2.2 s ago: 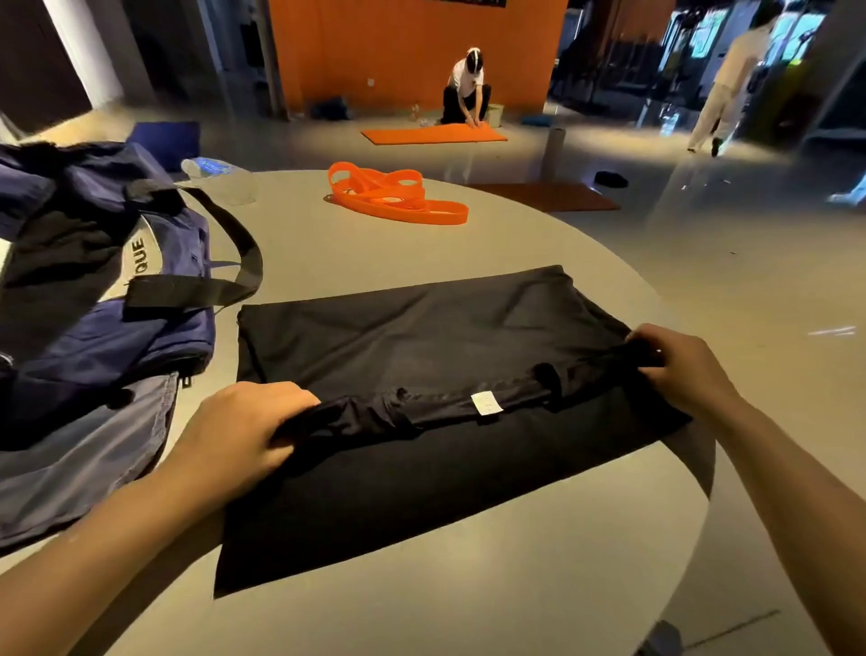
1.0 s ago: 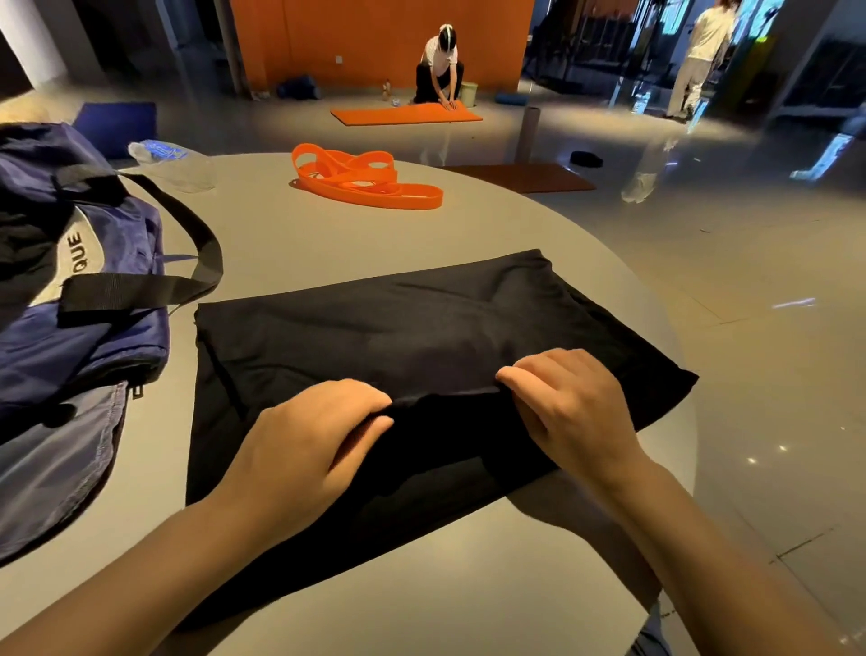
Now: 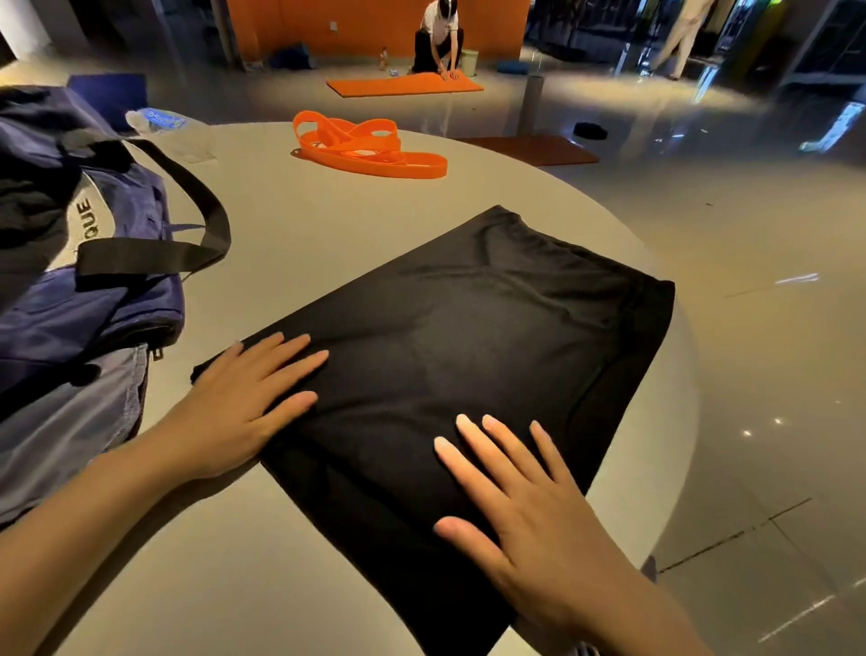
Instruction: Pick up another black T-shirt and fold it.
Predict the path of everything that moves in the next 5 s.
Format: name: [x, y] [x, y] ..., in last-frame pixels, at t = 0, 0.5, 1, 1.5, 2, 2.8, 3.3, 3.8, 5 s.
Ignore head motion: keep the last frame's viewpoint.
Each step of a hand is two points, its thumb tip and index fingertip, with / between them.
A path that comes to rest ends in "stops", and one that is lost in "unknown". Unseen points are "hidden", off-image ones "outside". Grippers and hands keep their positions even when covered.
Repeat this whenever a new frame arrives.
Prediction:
black T-shirt: [453, 365] [439, 382] [438, 411] [324, 544] [451, 414] [447, 406] [438, 410] [456, 424] [428, 397]
left hand: [308, 397]/[329, 349] [324, 514]/[358, 445] [236, 436]/[255, 426] [176, 326]/[161, 317] [396, 258]/[390, 257] [401, 248]/[387, 281] [383, 271]/[368, 291] [420, 283]/[408, 252] [413, 552]/[431, 519]
right hand: [444, 510]/[439, 438] [352, 564]/[387, 530] [444, 527]/[428, 526] [422, 597]/[387, 502] [552, 313]/[548, 309] [601, 350]/[605, 330] [567, 366]/[549, 339] [558, 375]/[550, 342] [622, 466]/[609, 434]

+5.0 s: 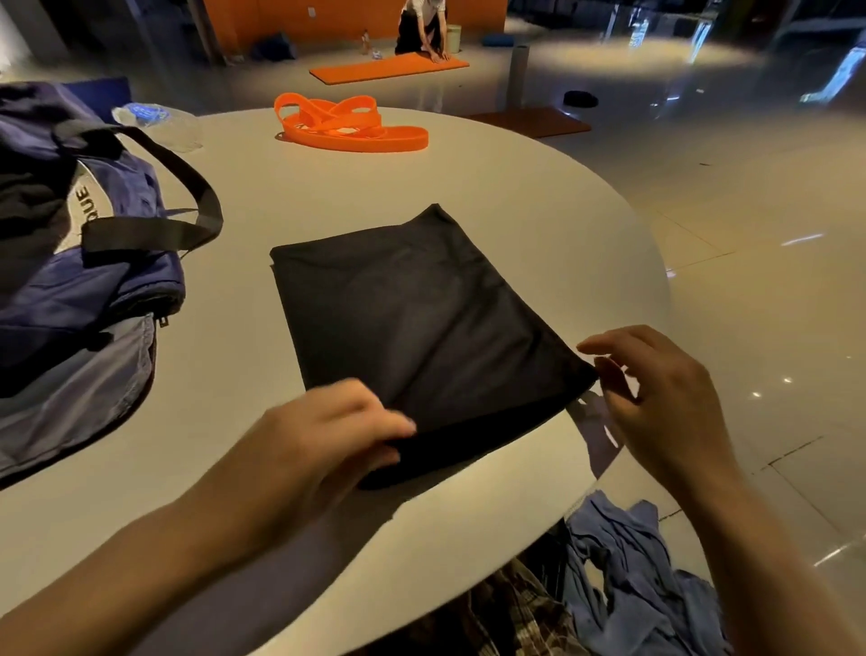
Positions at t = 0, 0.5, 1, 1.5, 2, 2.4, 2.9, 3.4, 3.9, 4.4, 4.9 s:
black T-shirt: [413, 338] [412, 338] [429, 325] [404, 343] [404, 353] [393, 361] [386, 361] [326, 383] [328, 391] stops
left hand: [397, 449]/[414, 428] [429, 498]/[442, 400] [473, 378]/[488, 335] [396, 452]/[436, 383] [416, 393]/[443, 340] [398, 386]/[411, 322] [380, 384]/[400, 315] [484, 386]/[498, 317] [508, 346]/[509, 347] [508, 339]/[508, 346] [536, 387]/[548, 348]
right hand: [593, 384]/[579, 356] [560, 358]/[553, 336] [586, 333]/[591, 311] [501, 411]/[486, 388] [499, 238]/[512, 235] [505, 260]/[512, 267] [457, 296]/[479, 266] [509, 341]/[496, 343] [565, 369]/[557, 356] [531, 377]/[531, 338] [562, 372]/[561, 363]

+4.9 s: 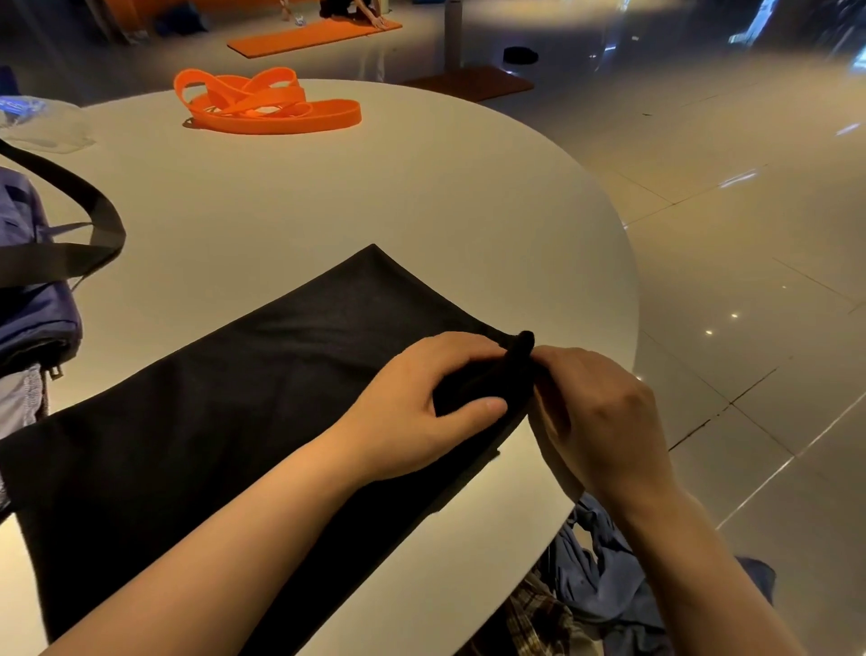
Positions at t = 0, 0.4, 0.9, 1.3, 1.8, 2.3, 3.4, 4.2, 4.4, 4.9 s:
black T-shirt: [271, 433] [274, 440] [248, 472] [258, 444] [288, 422] [306, 446] [331, 449] [301, 425] [284, 444] [191, 404]
left hand: [507, 400]/[516, 350] [506, 505]/[533, 379] [380, 495]/[408, 414] [362, 502]/[360, 407] [227, 504]/[274, 415] [295, 581]/[304, 468] [274, 311]/[275, 308] [258, 378]/[238, 389] [250, 419]/[226, 314] [199, 424]/[222, 263]
right hand: [534, 373]/[532, 360] [538, 384]/[525, 348] [451, 375]/[445, 320] [483, 332]/[489, 292] [405, 495]/[370, 441] [408, 572]/[403, 547] [462, 350]/[457, 362] [313, 487]/[375, 340] [333, 509]/[370, 344] [232, 475]/[270, 325]

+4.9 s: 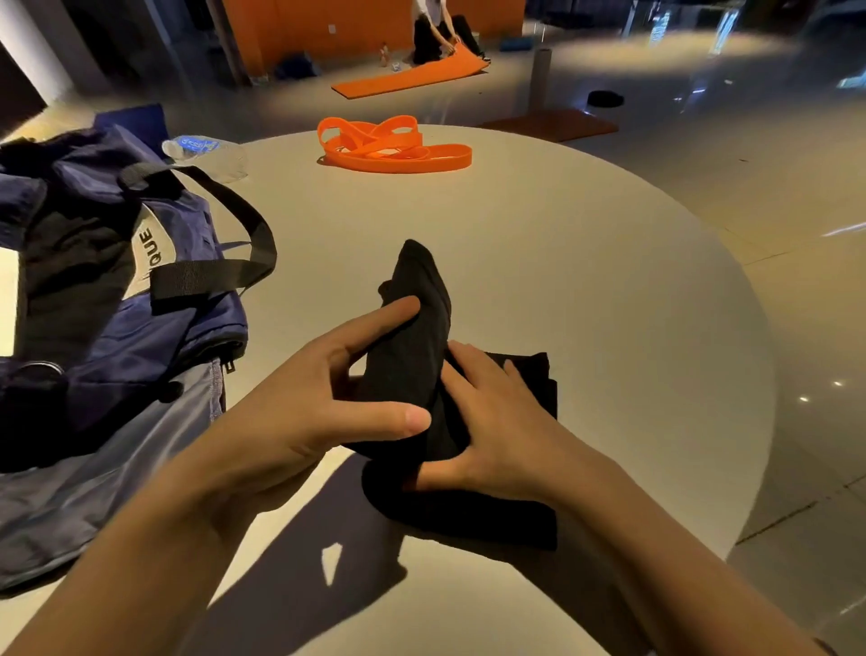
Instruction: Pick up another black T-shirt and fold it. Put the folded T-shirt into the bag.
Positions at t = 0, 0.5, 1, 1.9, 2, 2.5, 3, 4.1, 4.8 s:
black T-shirt: [447, 419] [496, 419] [518, 423] [638, 301] [630, 292] [628, 308] [628, 308] [628, 308] [617, 313]
navy blue duffel bag: [88, 277] [88, 277] [88, 277] [88, 277] [88, 277] [88, 277] [76, 296] [365, 329] [362, 345]
left hand: [418, 435]/[422, 297] [601, 486]/[573, 339] [562, 501]/[502, 365] [611, 349]/[606, 295] [571, 349]/[564, 315] [229, 391]/[226, 348] [135, 413]/[131, 374] [429, 546]/[404, 470] [534, 369]/[528, 314]
right hand: [391, 481]/[418, 349] [572, 359]/[576, 325] [534, 386]/[535, 321] [648, 298]/[652, 266] [618, 288]/[609, 260] [257, 363]/[259, 325] [160, 372]/[161, 325] [492, 495]/[477, 422] [619, 262]/[622, 247]

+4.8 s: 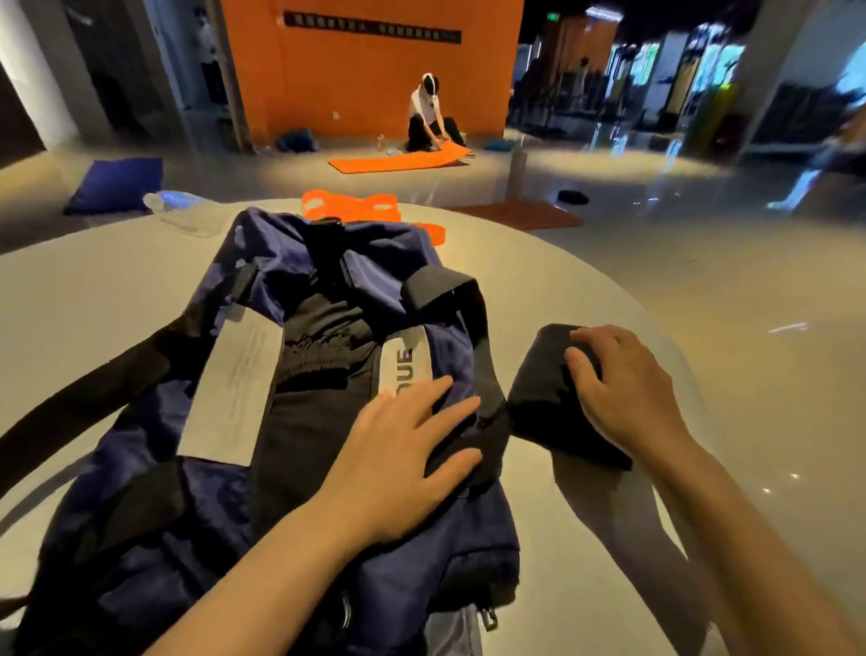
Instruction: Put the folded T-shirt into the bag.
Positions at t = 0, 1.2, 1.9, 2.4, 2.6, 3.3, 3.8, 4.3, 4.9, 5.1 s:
black T-shirt: [571, 395] [637, 588] outside [441, 438] [282, 461] [219, 431] [180, 431] [210, 431] [323, 444] [339, 429]
navy blue duffel bag: [304, 413] [315, 407] [315, 407] [315, 414] [319, 402] [285, 397] [274, 392] [275, 397] [296, 410] [311, 404]
left hand: [479, 452]/[479, 391] [484, 468]/[480, 400] [465, 444]/[457, 417] [246, 456]/[243, 376] [206, 433]/[225, 379] [33, 426]/[92, 316] [26, 444]/[95, 324] [75, 488]/[89, 347] [198, 418]/[203, 337] [265, 411]/[262, 374]
right hand: [571, 346]/[575, 330] [648, 621]/[695, 503] outside/[726, 597] [405, 404]/[398, 335] [233, 416]/[242, 393] [81, 451]/[133, 398] [100, 468]/[160, 349] [97, 507]/[162, 397] [350, 402]/[344, 301] [344, 404]/[346, 293]

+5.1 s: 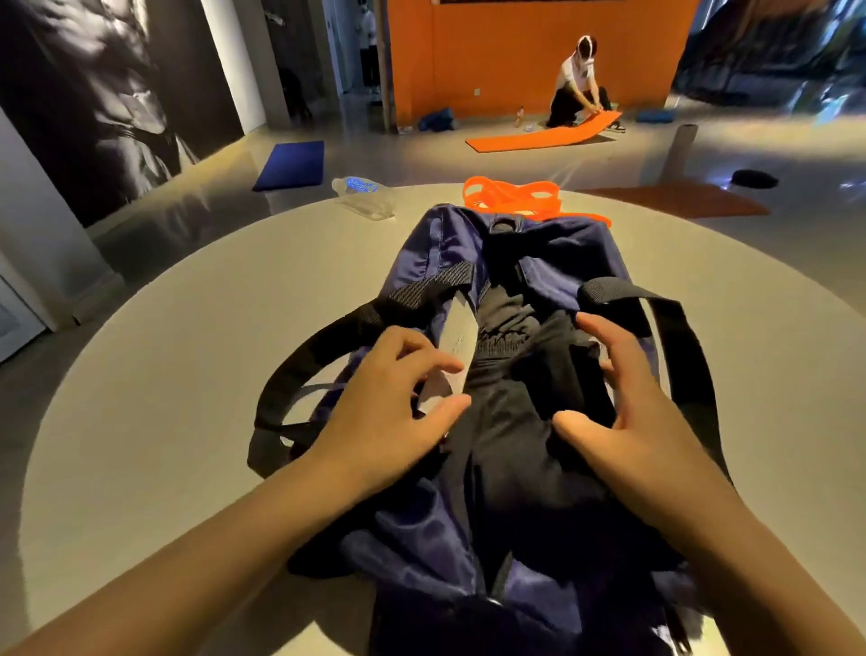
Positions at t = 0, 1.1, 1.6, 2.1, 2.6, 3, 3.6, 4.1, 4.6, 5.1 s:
black T-shirt: [541, 433] [491, 416] [565, 442] [554, 435] [557, 453] [555, 435] [550, 447] [545, 426] [527, 445] [474, 410]
navy blue duffel bag: [501, 399] [497, 402] [513, 408] [519, 397] [551, 421] [536, 408] [523, 412] [525, 405] [527, 413] [508, 394]
left hand: [472, 402]/[467, 366] [514, 366]/[495, 349] [663, 502]/[603, 417] [622, 475]/[636, 446] [634, 528]/[599, 409] [623, 490]/[606, 392] [598, 430]/[607, 384] [605, 435]/[611, 384] [459, 425]/[454, 348] [341, 400]/[370, 298]
right hand: [549, 411]/[565, 304] [546, 458]/[597, 396] [662, 471]/[676, 390] [651, 469]/[662, 383] [792, 474]/[783, 361] [750, 462]/[752, 378] [679, 500]/[688, 415] [753, 360]/[764, 288] [658, 393]/[716, 340] [381, 436]/[392, 389]

